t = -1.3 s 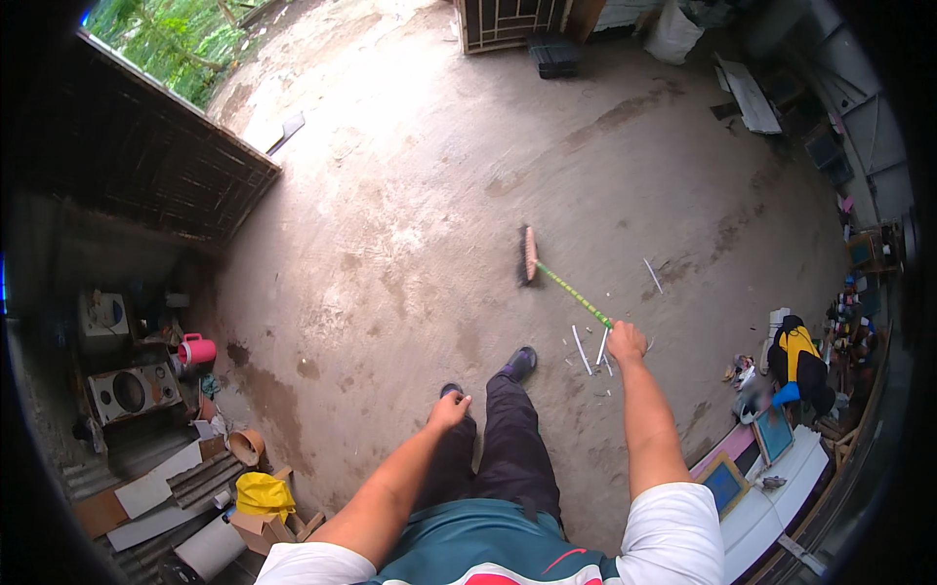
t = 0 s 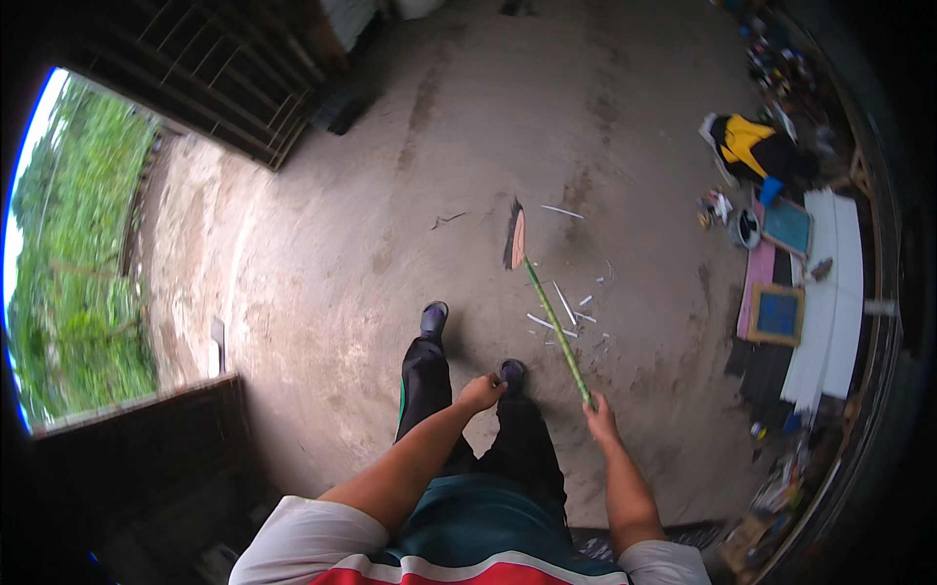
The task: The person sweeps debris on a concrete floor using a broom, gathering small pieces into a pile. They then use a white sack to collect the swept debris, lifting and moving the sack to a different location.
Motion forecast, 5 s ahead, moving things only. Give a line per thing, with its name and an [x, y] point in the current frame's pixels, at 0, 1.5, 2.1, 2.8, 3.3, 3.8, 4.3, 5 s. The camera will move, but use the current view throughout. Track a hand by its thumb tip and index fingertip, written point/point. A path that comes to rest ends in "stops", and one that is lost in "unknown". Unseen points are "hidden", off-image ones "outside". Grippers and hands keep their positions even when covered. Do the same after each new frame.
broom with green handle: [539, 292] [528, 348] [574, 378] [586, 334] [651, 409] [604, 313] [627, 307] [601, 329]
left hand: [506, 385]/[497, 384] [430, 336]/[423, 332] [443, 325]/[436, 319] [514, 375]/[499, 366] [523, 387]/[507, 377] [528, 381]/[512, 371] [502, 376]/[487, 373] [509, 368]/[494, 364]
right hand: [585, 406]/[593, 396] [471, 368]/[469, 370] [515, 416]/[516, 412] [541, 388]/[539, 384] [605, 441]/[608, 443] [563, 368]/[562, 367] [587, 340]/[588, 343] [550, 369]/[557, 370]

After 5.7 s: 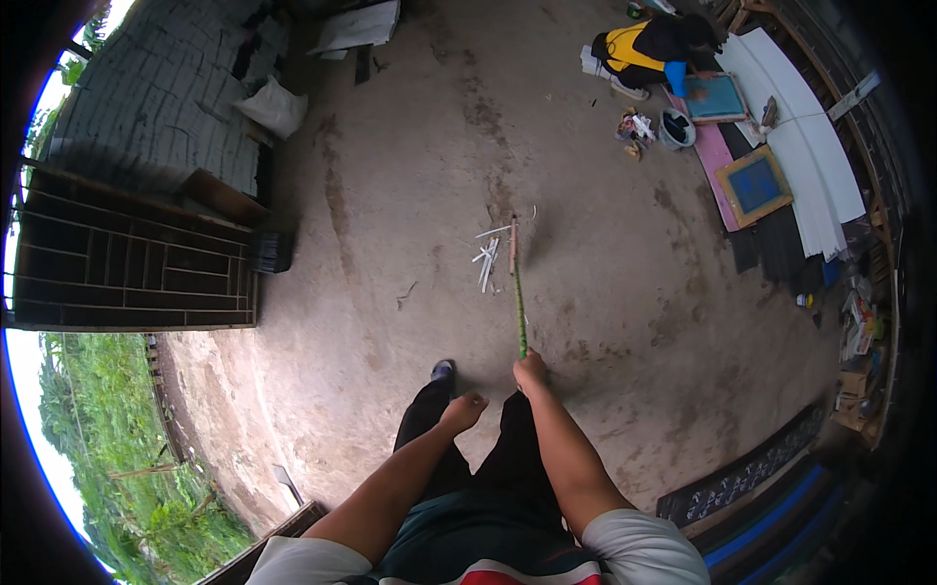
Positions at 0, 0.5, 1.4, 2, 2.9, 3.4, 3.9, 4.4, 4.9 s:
broom with green handle: [518, 284] [543, 296] [573, 254] [473, 192] [561, 347] [523, 249] [550, 230] [527, 175] [518, 226]
bunch of white scrap strips: [488, 260] [477, 252] [477, 252] [477, 252] [477, 252] [475, 249] [465, 208] stops
left hand: [488, 401]/[479, 402] [493, 387]/[488, 392] [488, 311]/[483, 319] [521, 300]/[519, 312] [620, 322]/[625, 327] [613, 281]/[618, 289] [614, 235]/[618, 247] [609, 224]/[612, 237] [597, 219]/[602, 230]
right hand: [521, 361]/[524, 353] [519, 355]/[518, 355] [550, 294]/[548, 294] [497, 240]/[495, 242] [608, 284]/[603, 285] [561, 192]/[561, 193] [592, 154]/[584, 166] [567, 125]/[563, 132] [552, 162]/[552, 165]

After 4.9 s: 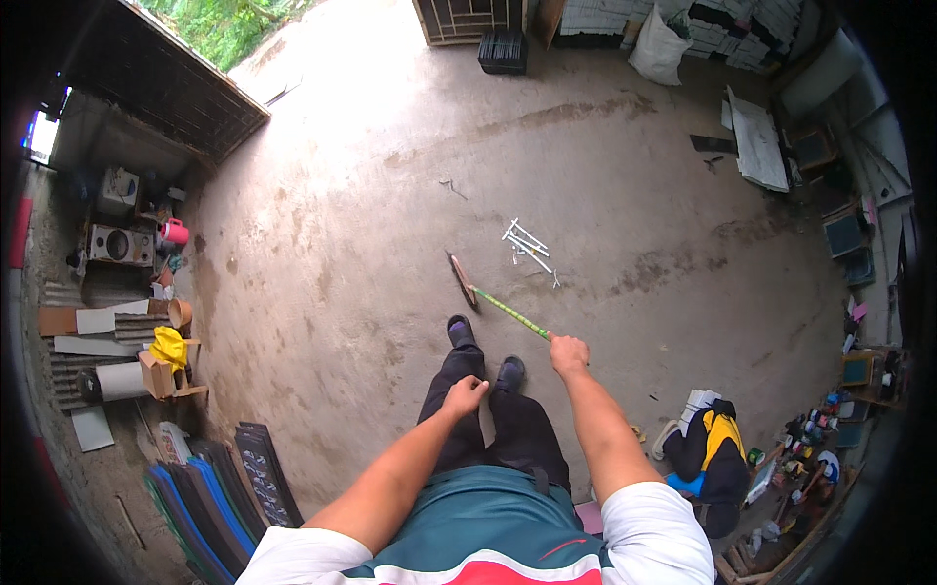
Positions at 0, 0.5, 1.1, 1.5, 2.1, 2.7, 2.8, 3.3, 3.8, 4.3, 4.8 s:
broom with green handle: [490, 300] [565, 243] [489, 230] [469, 202] [544, 167] [542, 184] [569, 180] [507, 136] [537, 121] [534, 102] [614, 105]
bunch of white scrap strips: [527, 246] [571, 219] [594, 221] stops
left hand: [487, 382]/[479, 387] [466, 335]/[459, 339] [432, 317]/[426, 325] [454, 305]/[450, 314] [461, 256]/[454, 269] [489, 224]/[480, 234] [490, 218]/[479, 228] [489, 200]/[479, 211] [451, 156]/[442, 166] [483, 145]/[472, 155] [520, 111]/[509, 119]
right hand: [558, 342]/[558, 342] [604, 299]/[606, 296] [540, 275]/[543, 280] [532, 267]/[527, 254] [587, 207]/[584, 205] [597, 226]/[598, 235] [618, 222]/[618, 231] [558, 189]/[552, 183] [576, 153]/[577, 160] [570, 150]/[568, 148] [635, 139]/[634, 144]

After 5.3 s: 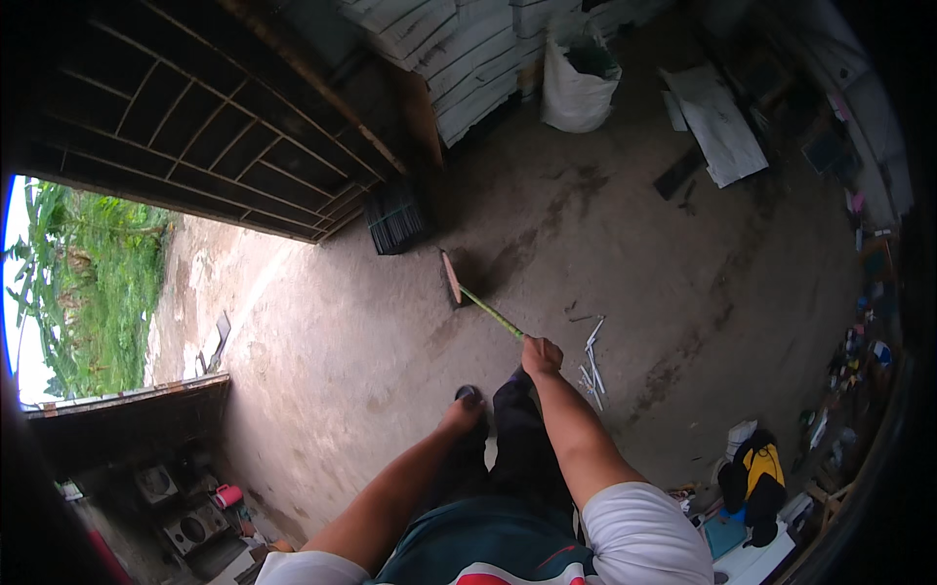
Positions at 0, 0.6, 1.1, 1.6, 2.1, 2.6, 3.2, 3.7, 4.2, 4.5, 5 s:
broom with green handle: [477, 301] [591, 262] [537, 254] [521, 194] [620, 178] [582, 196] [570, 242] [649, 221] [634, 192] [654, 171] [652, 161]
left hand: [484, 401]/[478, 402] [499, 377]/[489, 376] [489, 320]/[479, 324] [521, 296]/[509, 300] [537, 258]/[525, 266] [528, 267]/[518, 271] [519, 299]/[507, 300] [544, 274]/[532, 277] [567, 168]/[559, 166] [569, 115]/[566, 107] [549, 80]/[548, 79]
right hand: [534, 345]/[531, 340] [618, 337]/[617, 331] [581, 308]/[581, 308] [566, 252]/[563, 252] [639, 242]/[637, 240] [620, 261]/[618, 259] [615, 313]/[612, 305] [668, 299]/[666, 299] [661, 248]/[658, 249] [677, 229]/[673, 231] [668, 214]/[668, 216]

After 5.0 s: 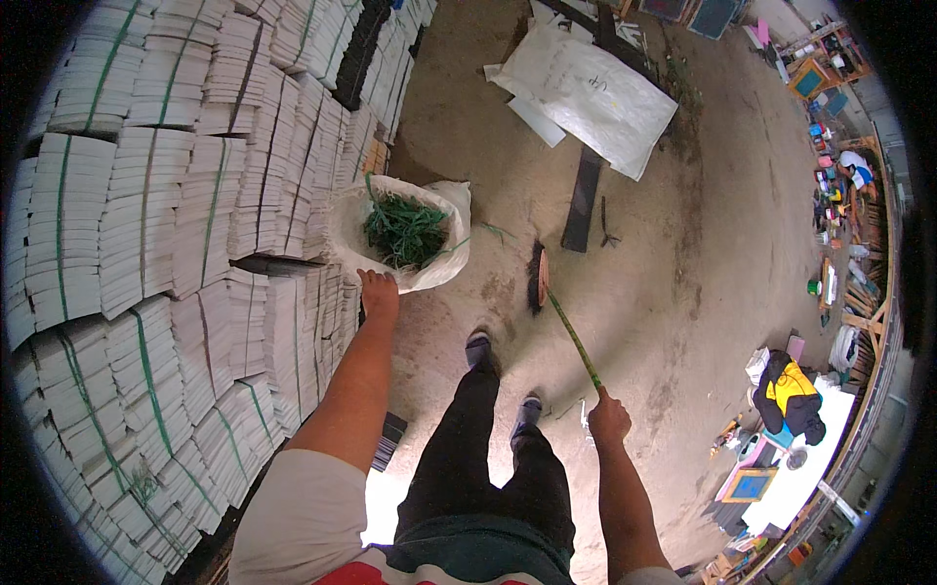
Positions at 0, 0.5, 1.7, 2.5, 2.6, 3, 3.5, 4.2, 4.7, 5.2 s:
broom with green handle: [561, 313] [565, 322] [511, 401] [503, 481] [510, 472] [544, 432] [564, 428] [474, 443] [470, 411] [486, 355]
white sack of green straps: [406, 234] [408, 226] [394, 518] [385, 530] [388, 532] [405, 538] [434, 539] [419, 537] [403, 528] [406, 475]
left hand: [389, 287]/[385, 277] [378, 310]/[378, 305] [376, 544]/[375, 545] [362, 560]/[364, 558] [366, 562]/[367, 560] [389, 563]/[387, 559] [407, 555]/[406, 553] [410, 555]/[407, 552] [389, 533]/[390, 532] [381, 489]/[385, 493]
right hand: [602, 402]/[603, 391] [607, 391]/[607, 391] [568, 432]/[569, 425] [559, 489]/[560, 483] [574, 480]/[577, 476] [609, 464]/[608, 456] [620, 455]/[618, 446] [540, 456]/[537, 448] [544, 443]/[540, 431] [553, 395]/[551, 382]

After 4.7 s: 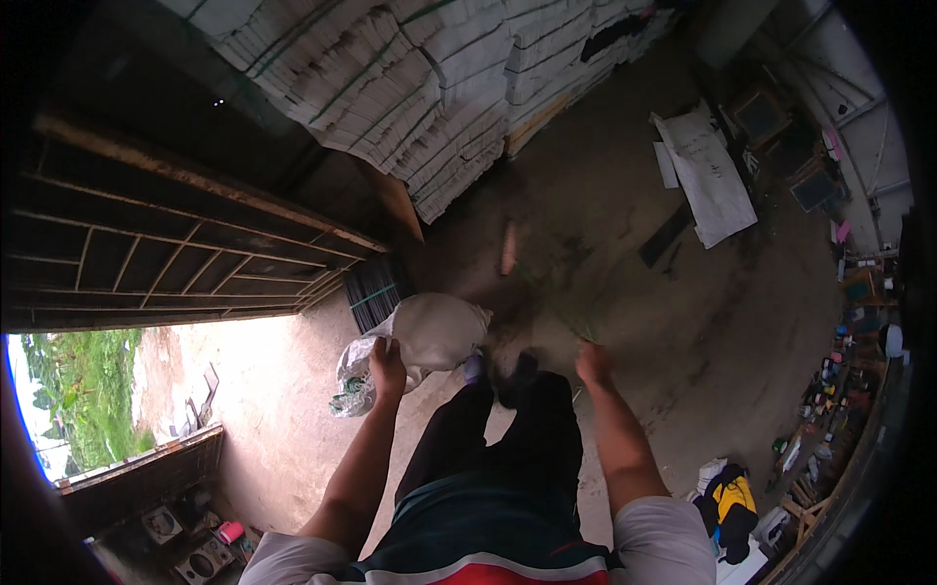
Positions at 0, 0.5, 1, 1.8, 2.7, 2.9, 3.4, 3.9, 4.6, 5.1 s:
broom with green handle: [539, 287] [576, 254] [558, 217] [597, 240] [628, 253] [644, 279] [633, 336] [554, 441] [619, 354] [575, 393]
white sack of green straps: [414, 344] [457, 295] [477, 269] [478, 210] [491, 200] [495, 199] [499, 207] hidden hidden hidden
left hand: [393, 341]/[390, 344] [417, 296]/[413, 305] [430, 242]/[426, 247] [491, 246]/[461, 219] [498, 223]/[499, 206] [516, 232]/[516, 224] [535, 250]/[530, 242] [596, 284]/[592, 277] [602, 218]/[599, 211] [614, 248]/[610, 243]
right hand: [583, 353]/[583, 342] [610, 314]/[610, 306] [592, 270]/[587, 264] [633, 315]/[628, 306] [647, 340]/[645, 329] [654, 352]/[650, 346] [570, 422]/[572, 431] [457, 445]/[458, 451] [568, 329]/[563, 329] [532, 348]/[527, 355]

